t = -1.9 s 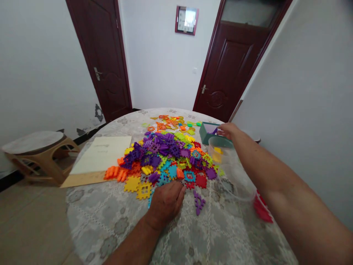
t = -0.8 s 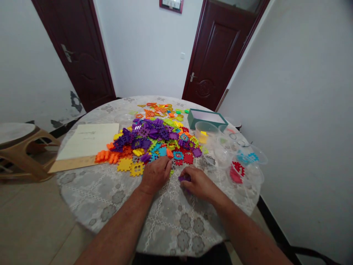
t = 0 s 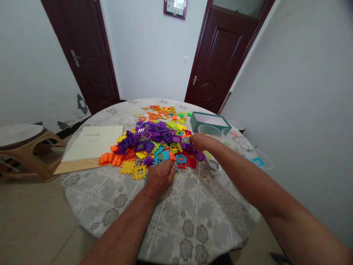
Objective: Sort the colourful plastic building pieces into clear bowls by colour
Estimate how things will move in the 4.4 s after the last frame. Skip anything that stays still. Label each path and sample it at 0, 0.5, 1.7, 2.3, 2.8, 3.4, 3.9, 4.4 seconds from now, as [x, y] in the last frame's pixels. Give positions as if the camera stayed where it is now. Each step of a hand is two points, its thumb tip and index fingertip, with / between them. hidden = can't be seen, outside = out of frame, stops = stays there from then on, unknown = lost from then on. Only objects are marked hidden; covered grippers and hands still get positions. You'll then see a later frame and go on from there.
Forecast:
bunch of flat purple pieces: [190, 156] [187, 147] [161, 156] stops
left hand: [175, 167]/[175, 166] [174, 167]/[174, 168] [165, 161]/[160, 149] [166, 157]/[162, 149] [164, 158]/[160, 148] [164, 162]/[159, 148] stops
right hand: [195, 148]/[191, 146] [194, 150]/[191, 148] [185, 159]/[184, 158] [169, 164]/[166, 160] [178, 156]/[182, 149] [189, 160]/[185, 154] [192, 166]/[190, 163] [193, 168]/[189, 163]

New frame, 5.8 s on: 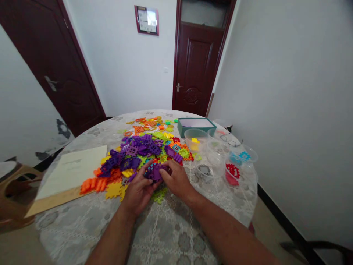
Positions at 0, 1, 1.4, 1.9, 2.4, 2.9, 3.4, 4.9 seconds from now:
bunch of flat purple pieces: [155, 172] [174, 176] [199, 125] [190, 127] stops
left hand: [156, 180]/[153, 161] [160, 178]/[162, 168] [165, 184]/[166, 184] [166, 186]/[166, 189] [163, 183]/[165, 179] [172, 166]/[183, 158] [191, 163]/[197, 155] [167, 186]/[170, 179]
right hand: [161, 171]/[160, 168] [177, 178]/[173, 171] [197, 129]/[198, 125] [194, 119]/[198, 115] [174, 186]/[168, 194] [161, 229]/[160, 224] [154, 220]/[149, 228] [178, 180]/[174, 183]

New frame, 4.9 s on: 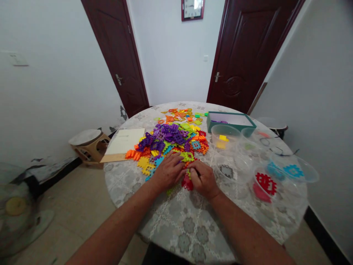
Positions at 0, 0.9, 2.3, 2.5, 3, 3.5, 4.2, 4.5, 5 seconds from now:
red square piece: [188, 183] [188, 183] [192, 173] [192, 166] [189, 165] [172, 168] [185, 166] [208, 153] [268, 181]
bunch of lime green pieces: hidden hidden hidden hidden hidden [181, 170] [159, 149] [153, 148] [152, 150]
left hand: [182, 172]/[186, 166] [178, 184]/[169, 162] [176, 166]/[179, 162] [178, 167]/[181, 162] [177, 166]/[179, 163] [181, 168]/[181, 161] [156, 149]/[154, 144] [151, 148]/[150, 143] [149, 148]/[149, 145]
right hand: [192, 170]/[187, 171] [184, 176]/[180, 164] [193, 178]/[191, 168] [196, 170]/[194, 168] [196, 165]/[196, 161] [186, 169]/[181, 160] [189, 167]/[185, 165] [215, 156]/[209, 149] [278, 181]/[271, 171]

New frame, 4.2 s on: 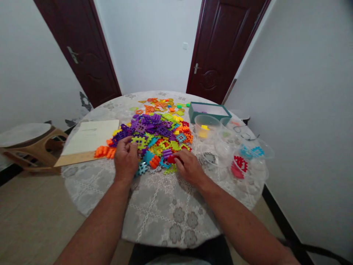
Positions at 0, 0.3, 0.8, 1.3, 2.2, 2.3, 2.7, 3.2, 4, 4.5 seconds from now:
red square piece: [171, 158] [196, 143] [243, 163] [240, 170] stops
purple ridged piece: [167, 153] [167, 153] [167, 153] [167, 153] [182, 152] [183, 152] [187, 151] [203, 112] stops
orange ridged piece: [155, 161] [155, 161] [155, 161] [155, 161] [155, 161] [155, 161] [155, 161] [155, 161] [153, 162] [170, 155]
bunch of lime green pieces: [140, 143] [132, 143] [131, 144] [132, 144] [131, 144] [131, 143] [131, 143] [130, 143] [131, 144] [137, 143]
left hand: [137, 143]/[134, 137] [130, 143]/[128, 137] [126, 143]/[127, 139] [128, 144]/[126, 140] [128, 143]/[126, 139] [128, 143]/[126, 139] [128, 142]/[126, 139] [127, 143]/[125, 139] [127, 143]/[127, 139] [134, 142]/[133, 137]
right hand: [175, 159]/[171, 158] [203, 145]/[197, 139] [251, 161]/[245, 154] [175, 162]/[167, 155] [177, 158]/[177, 147] [178, 158]/[177, 147] [186, 159]/[180, 147] unknown

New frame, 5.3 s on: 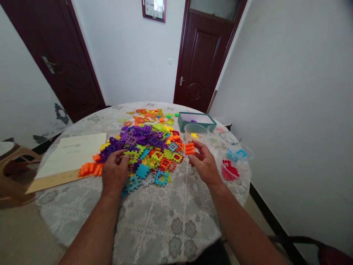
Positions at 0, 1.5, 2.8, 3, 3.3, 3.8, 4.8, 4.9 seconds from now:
orange ridged piece: [190, 149] [211, 153] stops
right hand: [190, 156]/[191, 142] [199, 167]/[194, 164] [194, 168]/[188, 160] [180, 166]/[175, 155] [176, 167]/[176, 161] [180, 158]/[178, 161] [175, 160]/[174, 157] [174, 160]/[173, 157]

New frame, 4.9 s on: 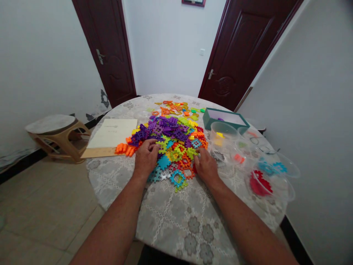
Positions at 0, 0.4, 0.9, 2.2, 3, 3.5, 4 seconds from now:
bunch of lime green pieces: [162, 146] [164, 148] [168, 146] [189, 159] [259, 131] [254, 137] [248, 144]
red square piece: [195, 169] [195, 169] [195, 169] [195, 169] [195, 169] [195, 169] [202, 166]
left hand: [159, 145]/[158, 142] [161, 146]/[159, 142] [164, 146]/[161, 142] [181, 160]/[181, 158] [164, 147]/[163, 148] stops
right hand: [196, 156]/[195, 153] [190, 158]/[192, 154] [196, 153]/[195, 152] [189, 172]/[188, 164] [260, 135]/[258, 133] [232, 144]/[227, 141] [200, 170]/[198, 163]

